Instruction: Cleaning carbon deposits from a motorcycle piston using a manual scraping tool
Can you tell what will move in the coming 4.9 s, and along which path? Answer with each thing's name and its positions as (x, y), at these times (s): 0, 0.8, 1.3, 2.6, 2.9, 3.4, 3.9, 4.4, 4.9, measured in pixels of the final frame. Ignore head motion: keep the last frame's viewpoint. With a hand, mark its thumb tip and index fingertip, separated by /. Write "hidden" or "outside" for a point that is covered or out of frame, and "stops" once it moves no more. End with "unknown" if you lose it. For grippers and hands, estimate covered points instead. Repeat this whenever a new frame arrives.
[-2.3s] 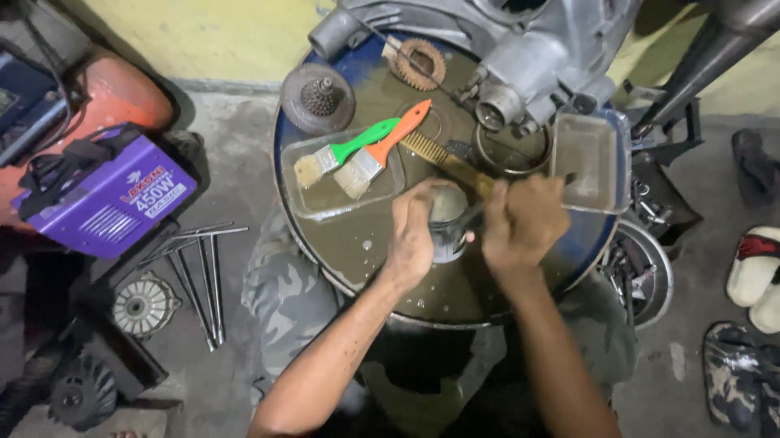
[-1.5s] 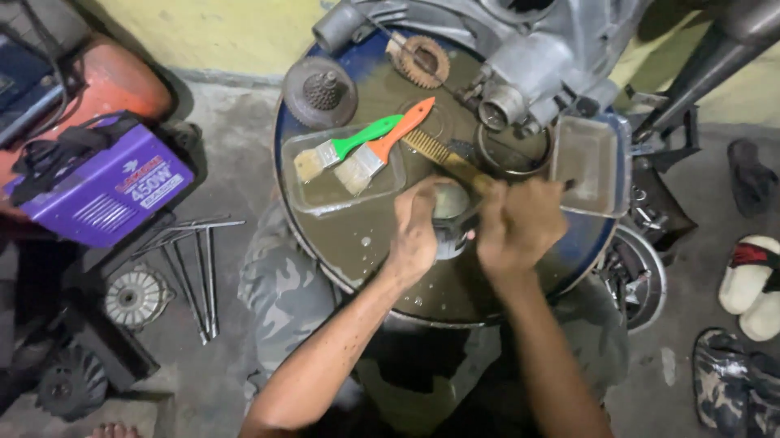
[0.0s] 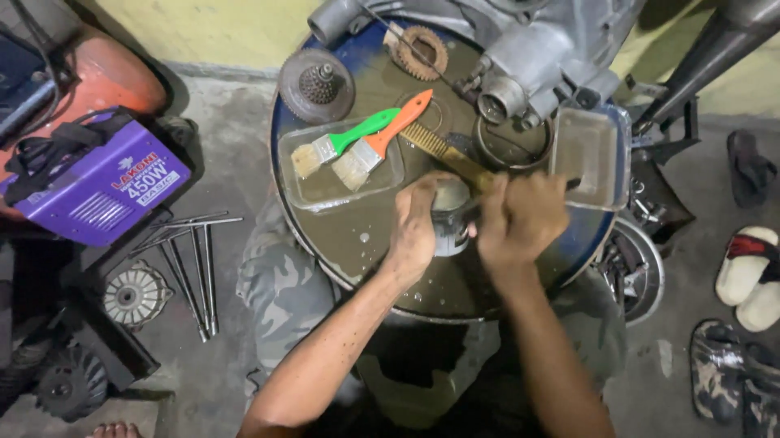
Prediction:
left hand: (432, 180)/(472, 186) (427, 179)/(466, 185) (428, 179)/(466, 180) (425, 180)/(465, 181) (427, 186)/(472, 197) (423, 186)/(460, 187) (433, 186)/(477, 203) (428, 181)/(465, 180) (426, 181)/(464, 184)
right hand: (506, 176)/(495, 215) (510, 181)/(497, 225) (514, 170)/(498, 212) (510, 168)/(500, 213) (517, 172)/(504, 220) (498, 188)/(491, 227) (516, 172)/(505, 221) (511, 179)/(495, 219) (476, 192)/(483, 237)

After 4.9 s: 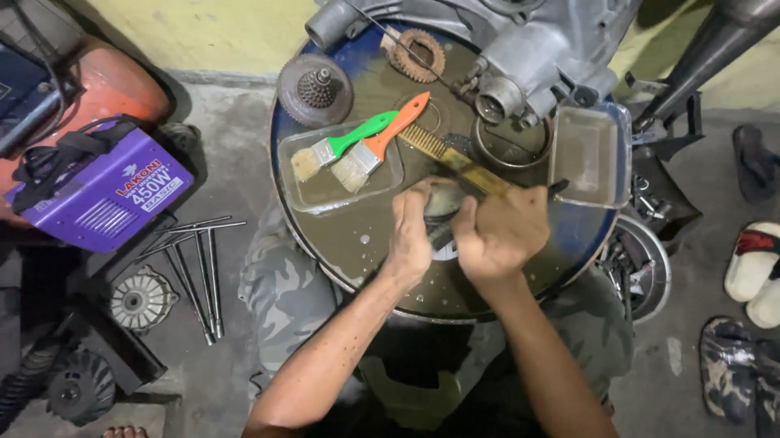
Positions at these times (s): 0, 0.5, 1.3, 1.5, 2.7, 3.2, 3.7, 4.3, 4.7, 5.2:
gray metal piston: (442, 218) (445, 221) (437, 219) (427, 216) (425, 190) (440, 218) (438, 220) stops
thin black scraping tool: (495, 213) (499, 211) (521, 182) hidden hidden (492, 192) (487, 189) stops
left hand: (422, 182)/(460, 184) (422, 185)/(462, 187) (416, 177)/(458, 191) (407, 174)/(450, 181) (418, 161)/(454, 163) (429, 179)/(454, 186) (430, 189)/(446, 195) (427, 188)/(437, 201) stops
right hand: (472, 192)/(480, 236) (480, 191)/(488, 231) (509, 159)/(515, 193) (492, 187)/(498, 201) (524, 164)/(512, 183) (488, 166)/(491, 210) (492, 162)/(493, 209) (478, 173)/(478, 221) (491, 171)/(487, 211) (481, 182)/(482, 199)

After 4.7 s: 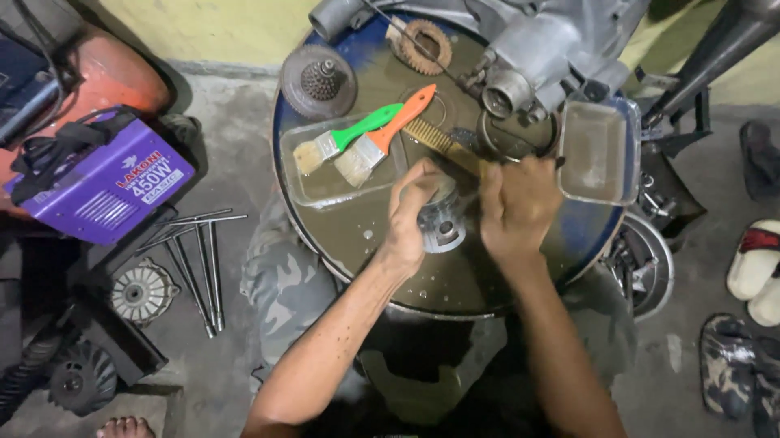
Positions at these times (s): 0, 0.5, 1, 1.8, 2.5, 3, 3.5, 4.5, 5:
gray metal piston: (441, 217) (440, 217) (439, 216) (436, 212) (432, 212) (430, 211) (427, 207) stops
thin black scraping tool: (494, 190) (494, 189) (498, 190) (505, 199) (502, 205) (501, 203) (500, 199) (490, 201) (494, 201)
left hand: (435, 184)/(447, 196) (432, 183)/(444, 196) (431, 179)/(449, 189) (433, 176)/(447, 180) (431, 172)/(445, 182) (427, 169)/(441, 179) (425, 165)/(440, 177) (418, 169)/(432, 181) (421, 169)/(433, 175)
right hand: (500, 167)/(495, 208) (490, 178)/(490, 195) (486, 185)/(490, 205) (473, 204)/(489, 198) (467, 211)/(485, 203) (469, 197)/(483, 200) (471, 198)/(490, 195) (459, 199)/(471, 199) (461, 197)/(477, 197)

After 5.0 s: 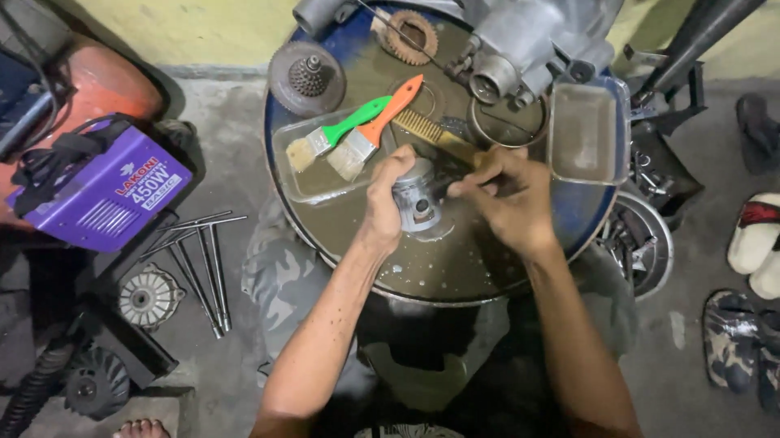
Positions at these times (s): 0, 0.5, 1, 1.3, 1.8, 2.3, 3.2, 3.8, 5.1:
gray metal piston: (417, 197) (404, 150) (405, 156) (418, 180) (416, 186) (417, 188) (416, 189) (421, 195) (425, 198)
thin black scraping tool: (483, 187) (494, 182) (491, 191) (477, 180) (468, 190) (474, 172) (478, 182) (475, 188) (476, 199)
left hand: (412, 159)/(424, 165) (429, 142)/(425, 135) (433, 155)/(412, 124) (409, 138)/(412, 140) (403, 151)/(426, 155) (404, 151)/(434, 162) (402, 151)/(430, 158) (403, 153)/(430, 166) (409, 162)/(430, 171)
right hand: (451, 184)/(466, 184) (484, 177)/(478, 171) (478, 195)/(473, 190) (454, 181)/(452, 178) (439, 192)/(440, 191) (461, 172)/(458, 175) (456, 178)/(448, 180) (438, 191)/(445, 186) (441, 202)/(449, 200)

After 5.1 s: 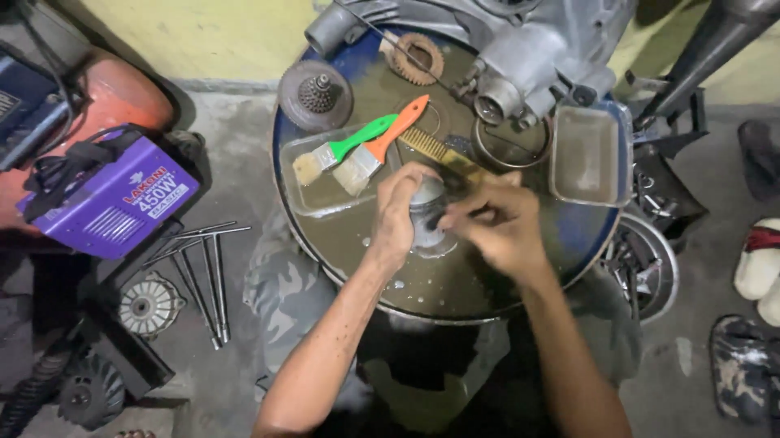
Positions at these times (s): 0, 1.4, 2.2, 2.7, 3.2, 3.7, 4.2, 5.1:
gray metal piston: (428, 212) (432, 211) (430, 211) (418, 204) (404, 186) (410, 190) (430, 198) (421, 190)
thin black scraping tool: (478, 214) (490, 197) (489, 194) (521, 168) (467, 189) (494, 184) (477, 201) (480, 201)
left hand: (412, 177)/(433, 185) (422, 178)/(451, 191) (416, 172)/(440, 180) (413, 167)/(434, 179) (383, 145)/(426, 155) (399, 151)/(430, 167) (421, 158)/(443, 168) (408, 154)/(432, 159)
right hand: (444, 216)/(451, 215) (462, 197)/(473, 192) (453, 199)/(465, 198) (486, 165)/(497, 166) (468, 188)/(465, 176) (484, 183)/(481, 177) (442, 202)/(444, 199) (458, 201)/(454, 206)

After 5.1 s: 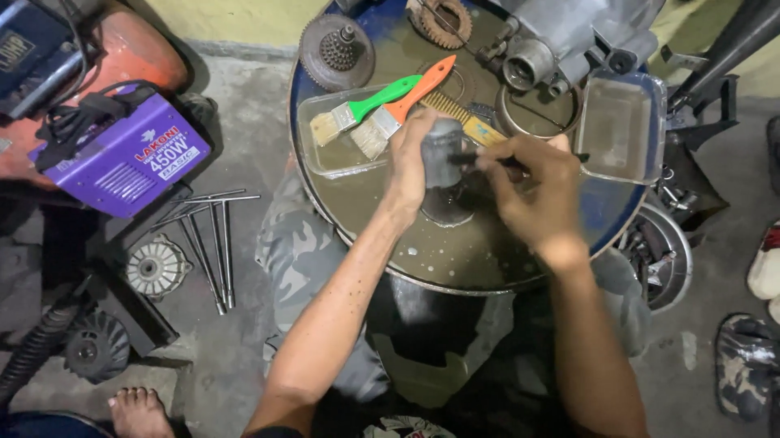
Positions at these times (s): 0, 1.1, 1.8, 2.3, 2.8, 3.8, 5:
gray metal piston: (442, 153) (475, 145) (492, 149) (492, 150) (488, 151) (473, 149) (465, 154)
thin black scraping tool: (507, 162) (509, 142) (519, 140) (520, 143) (518, 143) (505, 149) (495, 150)
left hand: (433, 112)/(456, 122) (455, 167)/(475, 96) (469, 168)/(485, 105) (502, 179)/(487, 105) (499, 161)/(477, 107) (483, 143)/(464, 104) (463, 131)/(473, 114)
right hand: (483, 162)/(479, 166) (467, 166)/(494, 102) (484, 165)/(514, 115) (486, 166)/(509, 121) (485, 160)/(506, 122) (460, 176)/(491, 118) (445, 182)/(481, 115)

